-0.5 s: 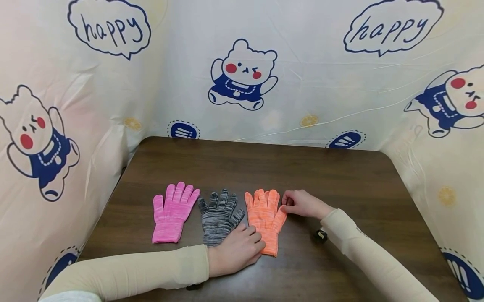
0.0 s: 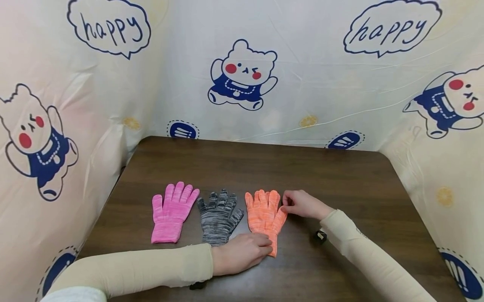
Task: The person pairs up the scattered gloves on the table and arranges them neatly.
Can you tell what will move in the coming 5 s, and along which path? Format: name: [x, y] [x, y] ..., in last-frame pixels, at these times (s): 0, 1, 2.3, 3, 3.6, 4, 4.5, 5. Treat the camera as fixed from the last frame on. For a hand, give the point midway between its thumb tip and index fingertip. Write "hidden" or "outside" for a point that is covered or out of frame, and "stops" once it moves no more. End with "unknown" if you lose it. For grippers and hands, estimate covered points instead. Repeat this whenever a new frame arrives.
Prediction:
right hand: [277, 209] [277, 209] [279, 210] [279, 209] [273, 197] [267, 192] [267, 195] [270, 192]

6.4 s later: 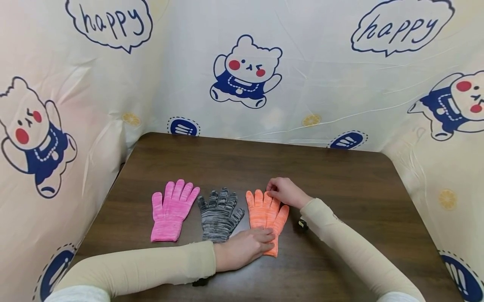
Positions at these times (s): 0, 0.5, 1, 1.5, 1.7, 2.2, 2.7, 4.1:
right hand: [261, 193] [263, 190] [261, 191] [271, 193] [272, 194] [274, 190] [270, 195] [251, 193]

